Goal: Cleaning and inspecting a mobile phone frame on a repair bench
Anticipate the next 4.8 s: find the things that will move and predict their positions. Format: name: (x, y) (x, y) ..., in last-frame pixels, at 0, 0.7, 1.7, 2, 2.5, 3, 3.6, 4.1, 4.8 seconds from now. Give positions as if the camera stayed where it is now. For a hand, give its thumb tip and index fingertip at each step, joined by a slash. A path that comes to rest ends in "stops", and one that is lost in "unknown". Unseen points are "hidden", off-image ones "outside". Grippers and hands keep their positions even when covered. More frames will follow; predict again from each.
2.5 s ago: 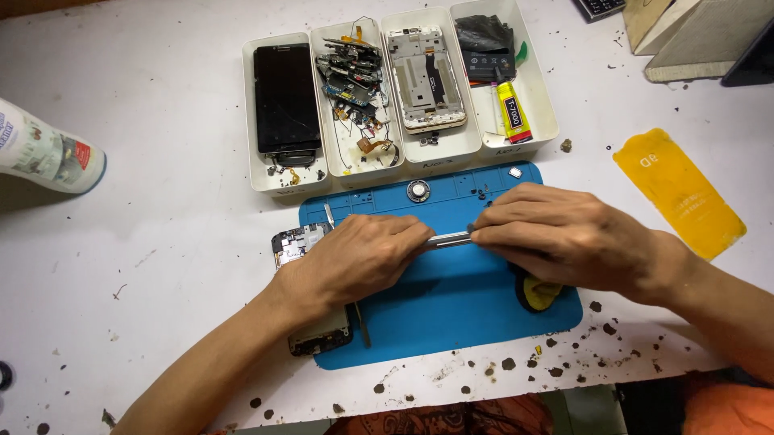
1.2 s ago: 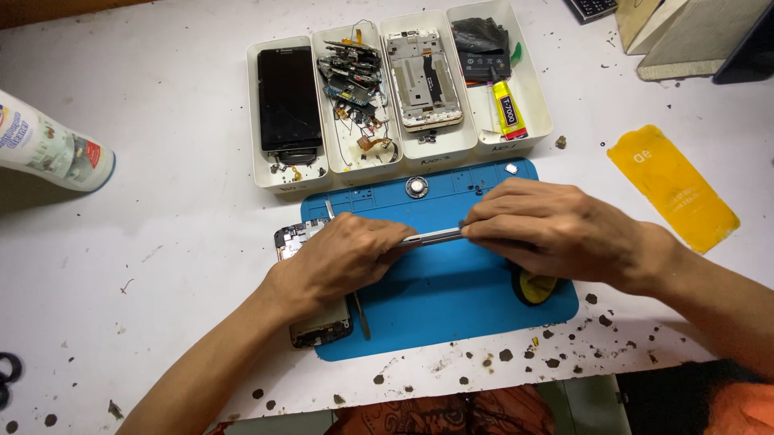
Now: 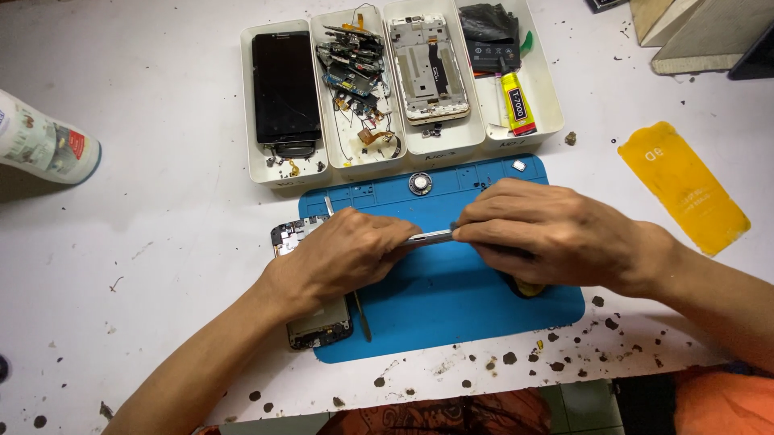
white phone frame: (427, 238) (429, 237) (418, 240) (433, 238) (419, 241) (435, 237) (439, 245) (453, 261) (453, 266)
gray and yellow cloth: (526, 280) (524, 278) (507, 186) (527, 270) (510, 187) (534, 267) (529, 264) (545, 239) (551, 238)
left hand: (398, 243)/(396, 252) (399, 241)/(394, 253) (400, 241)/(394, 253) (405, 243)/(394, 254) (404, 243)/(396, 255) (399, 243)/(393, 256) (407, 246)/(398, 262) (412, 265)/(425, 253) (418, 273)/(427, 258)
right hand: (471, 242)/(454, 235) (480, 247)/(461, 229) (445, 250)/(431, 238) (500, 246)/(483, 227) (449, 251)/(432, 241) (506, 243)/(489, 225) (513, 257)/(495, 239) (531, 271)/(516, 255) (533, 276)/(509, 269)

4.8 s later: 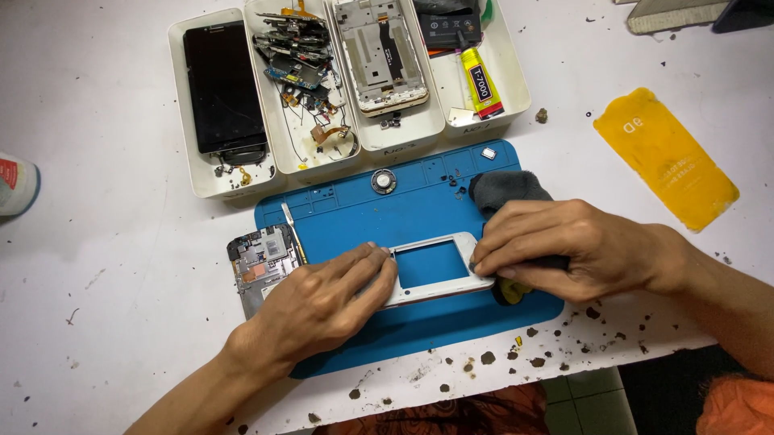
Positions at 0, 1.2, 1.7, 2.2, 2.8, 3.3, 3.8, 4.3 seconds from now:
white phone frame: (421, 269) (422, 271) (423, 272) (423, 273) (426, 275) (426, 276) (413, 283) (398, 261)
gray and yellow cloth: (518, 236) (517, 247) (516, 242) (514, 239) (514, 243) (516, 245) (512, 250) (503, 242)
left hand: (384, 280)/(393, 263) (382, 270)/(391, 263) (385, 272)/(392, 263) (384, 273)/(394, 266) (389, 288)/(399, 271) (387, 290)/(401, 275) (421, 322)/(405, 276) (406, 301)/(395, 234)
right hand: (502, 277)/(475, 272) (497, 289)/(478, 278) (485, 262)/(465, 250) (470, 244)/(457, 231) (472, 251)/(460, 235) (476, 257)/(460, 239) (489, 285)/(460, 268) (464, 248)/(445, 226)

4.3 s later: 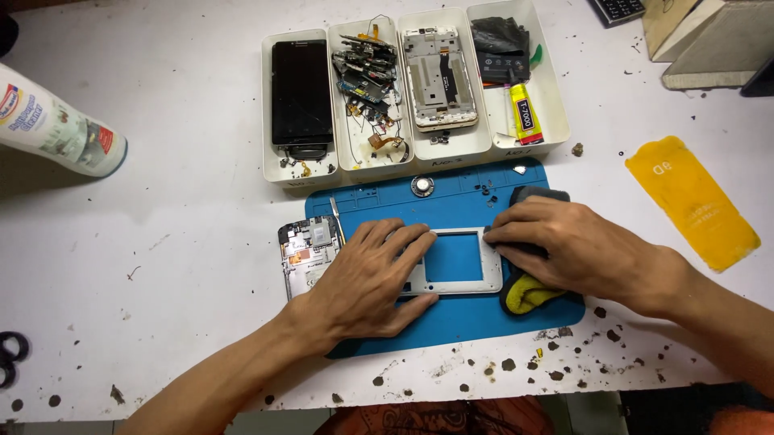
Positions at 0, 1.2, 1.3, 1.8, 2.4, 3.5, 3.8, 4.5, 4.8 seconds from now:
gray and yellow cloth: (535, 256) (616, 232) (613, 230) (608, 228) (609, 232) (601, 242) (590, 237) (601, 235) (609, 239)
left hand: (438, 299)/(435, 236) (435, 295)/(430, 233) (434, 294)/(431, 231) (434, 306)/(429, 233) (432, 298)/(429, 236) (412, 299)/(410, 231) stops
right hand: (497, 257)/(481, 236) (493, 276)/(477, 266) (493, 275)/(474, 268) (483, 274)/(472, 268) (485, 255)/(470, 247) (476, 230)/(467, 219) (477, 242)/(464, 225) (484, 237)/(469, 226) (492, 241)/(477, 227)

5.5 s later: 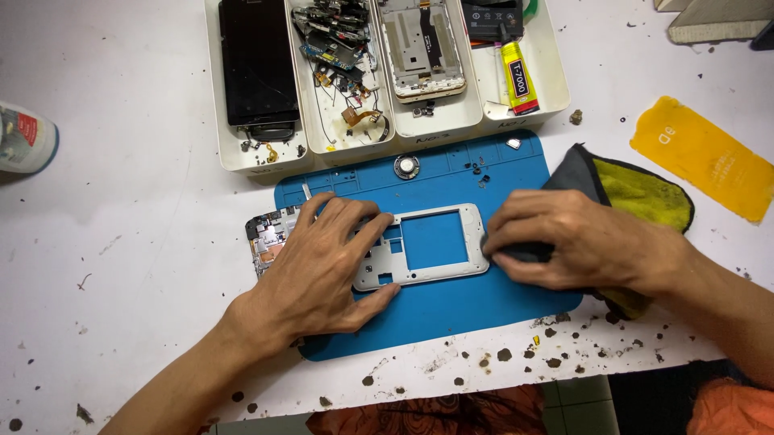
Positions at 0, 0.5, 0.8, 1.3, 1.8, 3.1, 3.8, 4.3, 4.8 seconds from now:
gray and yellow cloth: (617, 211) (620, 220) (615, 232) (594, 239) (594, 238) (591, 224) (587, 224) (565, 227) (552, 234)
right hand: (498, 265)/(483, 257) (487, 242)/(475, 230) (478, 216)/(473, 204) (461, 208)/(456, 197) (465, 211)/(457, 197) (476, 291)/(457, 278) (484, 289)/(467, 276) (466, 289)/(448, 274) (432, 291)/(422, 279)

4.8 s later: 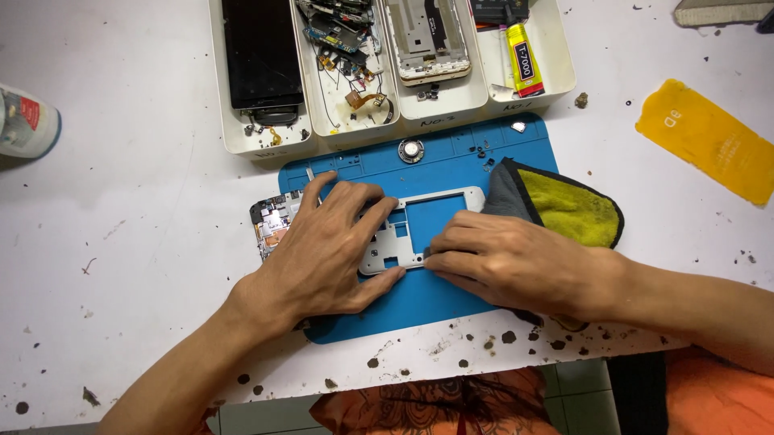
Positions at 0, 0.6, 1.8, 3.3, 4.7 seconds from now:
gray and yellow cloth: (556, 215) (558, 214) (533, 261) (530, 247) (538, 260)
right hand: (436, 273)/(426, 262) (453, 276)/(439, 263) (454, 210)/(443, 198) (473, 208)/(466, 193) (474, 226)/(464, 210)

